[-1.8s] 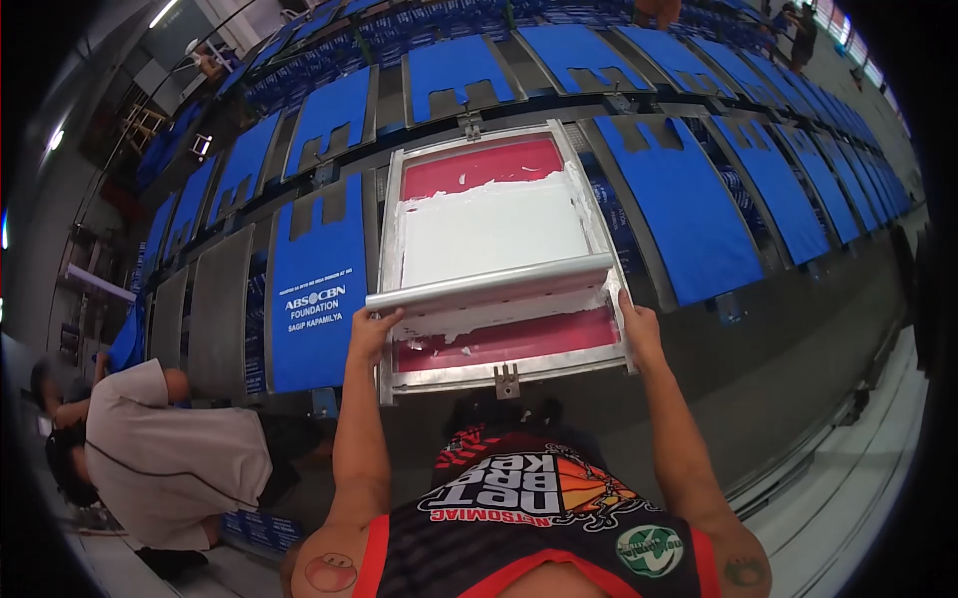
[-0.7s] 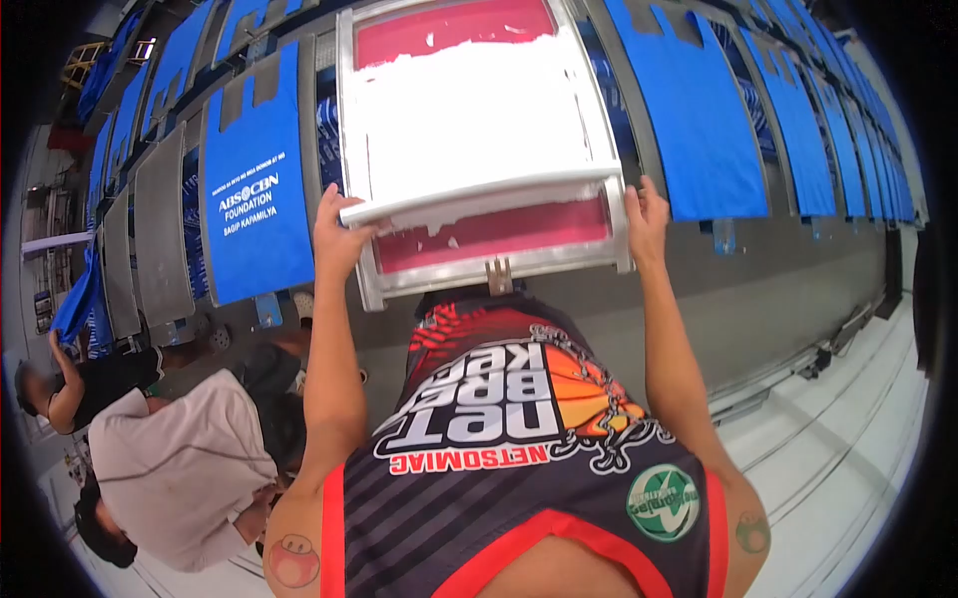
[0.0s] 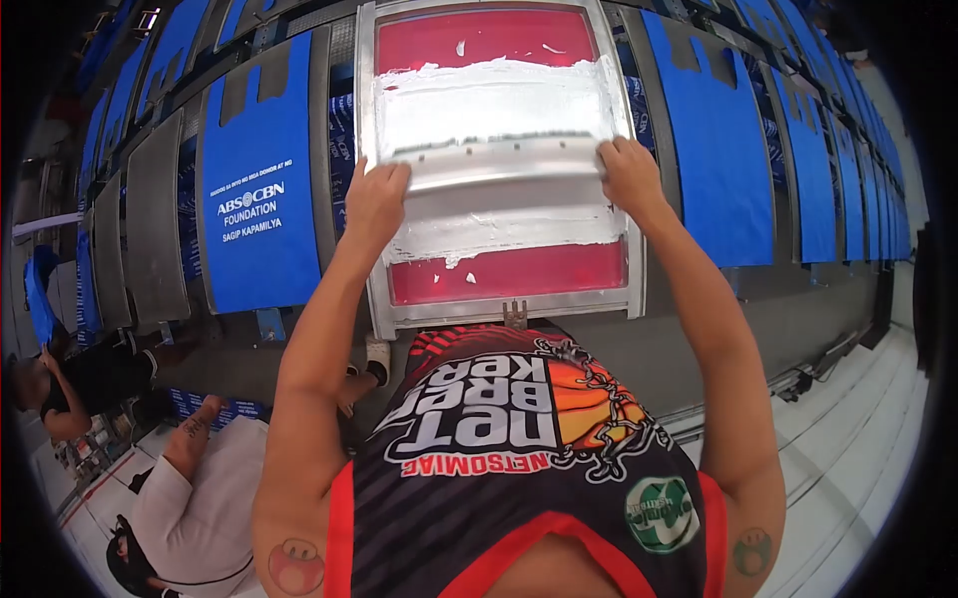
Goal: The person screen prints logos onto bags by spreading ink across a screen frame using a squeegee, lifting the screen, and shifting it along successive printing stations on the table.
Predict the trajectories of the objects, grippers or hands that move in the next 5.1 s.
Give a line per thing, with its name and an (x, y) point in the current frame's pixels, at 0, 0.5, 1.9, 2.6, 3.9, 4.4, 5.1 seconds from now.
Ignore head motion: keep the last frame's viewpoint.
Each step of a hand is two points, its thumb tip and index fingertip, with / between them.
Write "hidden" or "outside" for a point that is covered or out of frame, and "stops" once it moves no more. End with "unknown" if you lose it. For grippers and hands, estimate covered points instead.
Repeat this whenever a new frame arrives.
aluminum screen printing frame with red mesh: (498, 157) (498, 157) (500, 166) (512, 158) (732, 173) (718, 170) (708, 164)
long metal squeegee: (501, 164) (504, 225) (506, 69) (521, 225) (746, 223) (737, 211) (764, 242)
left hand: (394, 180)/(405, 170) (397, 238)/(403, 231) (491, 81)/(489, 54) (498, 225)/(508, 213) (691, 210)/(673, 191) (692, 211)/(671, 195) (701, 243)/(708, 223)
right hand: (611, 169)/(606, 157) (614, 217)/(606, 214) (516, 329)/(513, 336) (521, 333)/(519, 340) (799, 254)/(779, 265) (789, 229)/(773, 237) (798, 262)/(809, 231)

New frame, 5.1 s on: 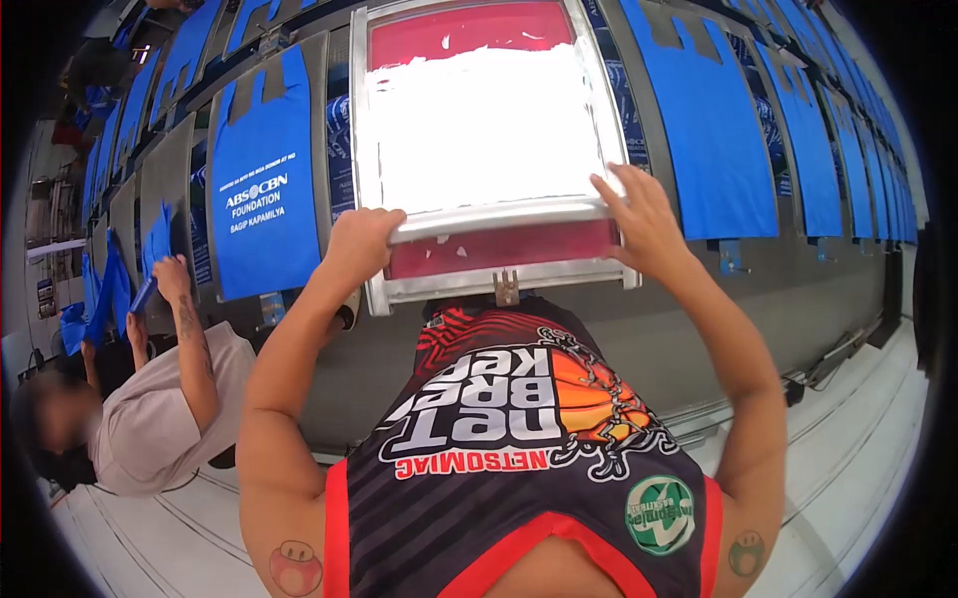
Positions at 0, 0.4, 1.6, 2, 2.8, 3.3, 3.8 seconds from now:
long metal squeegee: (498, 218) (478, 116) (491, 214) (478, 55) (489, 41) (504, 186) (493, 204)
left hand: (387, 239)/(396, 214) (369, 129)/(382, 113) (384, 230)/(395, 213) (391, 76)/(389, 63) (458, 53)/(455, 37) (465, 189)/(475, 180) (381, 237)/(358, 207)
right hand: (610, 237)/(602, 182) (593, 117)/(585, 101) (604, 203)/(591, 188) (574, 65)/(573, 44) (514, 306)/(516, 315) (511, 303)/(513, 308) (649, 204)/(657, 209)

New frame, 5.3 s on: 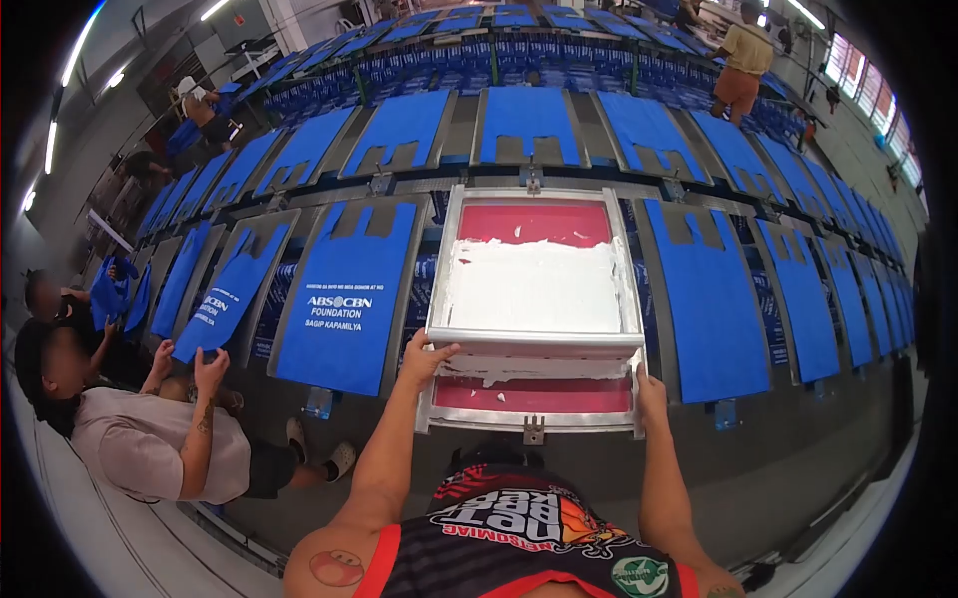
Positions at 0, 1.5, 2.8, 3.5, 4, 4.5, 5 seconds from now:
left hand: (458, 349)/(449, 334) (459, 343)/(439, 331) (462, 345)/(437, 329) (461, 347)/(437, 331) (462, 345)/(430, 330) (459, 343)/(441, 332) (459, 345)/(440, 331)
right hand: (639, 366)/(634, 383) (417, 490)/(395, 450) (416, 488)/(387, 447) (423, 485)/(392, 442) (533, 442)/(531, 440) stops

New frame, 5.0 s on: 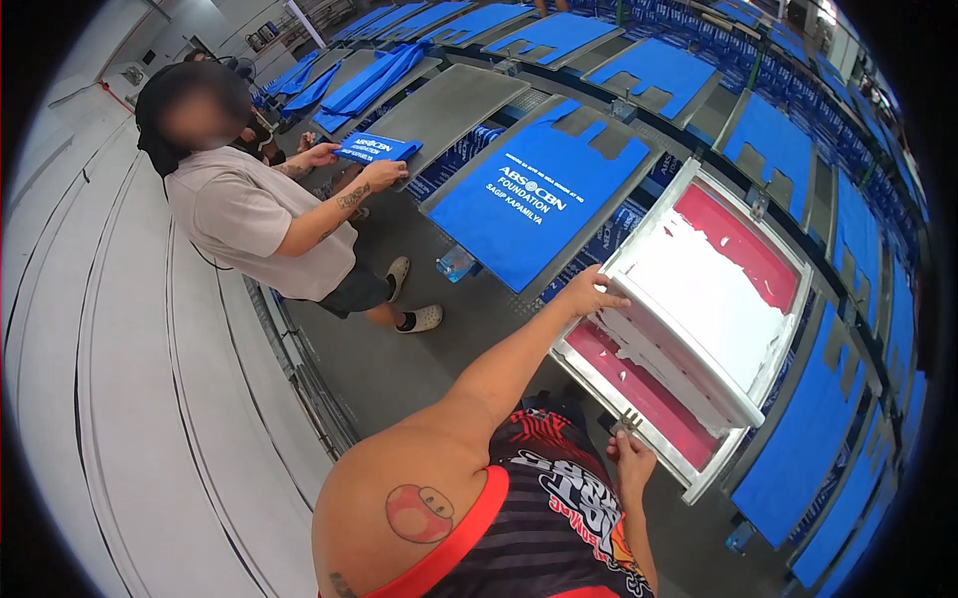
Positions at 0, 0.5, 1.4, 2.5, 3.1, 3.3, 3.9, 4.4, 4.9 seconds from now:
aluminum screen printing frame with red mesh: (692, 329) (688, 325) (691, 324) (700, 323) (700, 323) (700, 323) (700, 323) (700, 323) (713, 343)
long metal squeegee: (677, 353) (673, 354) (673, 353) (731, 284) (664, 386) (716, 311) (732, 289) (759, 252) (767, 263)
left hand: (626, 306)/(615, 279) (625, 307)/(612, 279) (625, 312)/(597, 268) (681, 228)/(692, 227) (600, 320)/(609, 322) (658, 257)/(667, 255) (676, 239)/(681, 235) (750, 255)/(757, 238) (753, 257)/(759, 241)
right hand: (622, 432)/(615, 435) (621, 430)/(614, 435) (622, 430)/(614, 439) (776, 340)/(778, 331) (718, 444)/(721, 434) (769, 365)/(767, 359) (780, 346)/(781, 336) (653, 436)/(646, 458) (653, 443)/(641, 446)

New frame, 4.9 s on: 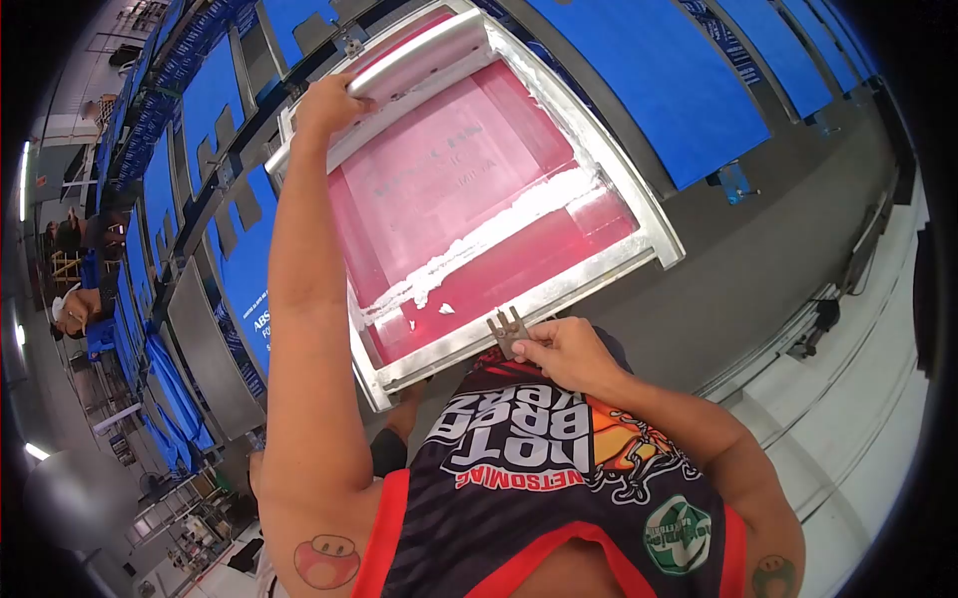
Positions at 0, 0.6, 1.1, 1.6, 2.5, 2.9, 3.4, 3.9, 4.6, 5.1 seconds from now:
aluminum screen printing frame with red mesh: (457, 187) (447, 188) (444, 171) (503, 142) (638, 73) (643, 82) (636, 78) stops
long metal squeegee: (389, 82) (494, 279) (469, 251) (541, 213) (697, 105) (697, 115) (650, 21) (722, 122) (711, 111) outside
left hand: (373, 105)/(361, 87) (464, 282)/(469, 264) (373, 326)/(348, 313) (417, 291)/(384, 258) (636, 140)/(613, 128) (632, 150)/(609, 126) (582, 27)/(584, 18) (661, 166)/(662, 151) (653, 149)/(654, 132) (632, 6)/outside
right hand: (517, 346)/(520, 350) (524, 333)/(529, 335) (591, 237)/(598, 242) (688, 158)/(676, 170) (766, 90)/(757, 99) (771, 86)/(768, 73) (702, 18)/(696, 12) (769, 99)/(763, 93) (755, 89)/(750, 88) (712, 18)/outside

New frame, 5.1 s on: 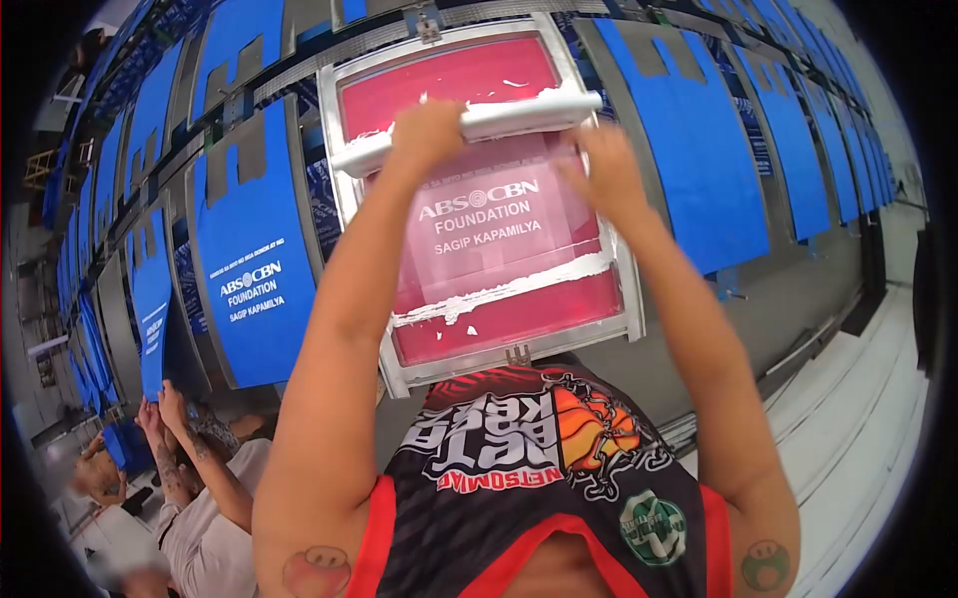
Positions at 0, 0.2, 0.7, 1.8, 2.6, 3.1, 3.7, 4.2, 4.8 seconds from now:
aluminum screen printing frame with red mesh: (476, 206) (481, 214) (493, 218) (473, 196) (690, 167) (696, 159) (705, 168) (729, 170) (700, 163)
long metal squeegee: (472, 127) (460, 90) (471, 98) (496, 290) (717, 218) (706, 211) (700, 210) (729, 229) (697, 140)
left hand: (457, 139)/(447, 114) (440, 112)/(433, 86) (449, 116)/(443, 95) (401, 332)/(376, 305) (655, 235)/(613, 203) (667, 237)/(619, 206) (663, 240)/(609, 212) (681, 257)/(678, 222) (637, 145)/(643, 136)
right hand: (561, 164)/(571, 131) (538, 375)/(555, 376) (535, 393)/(530, 395) (644, 250)/(627, 261) (781, 230)/(765, 242) (783, 225)/(778, 222) (728, 302)/(719, 307) (782, 282)/(776, 270) (743, 145)/(739, 136)

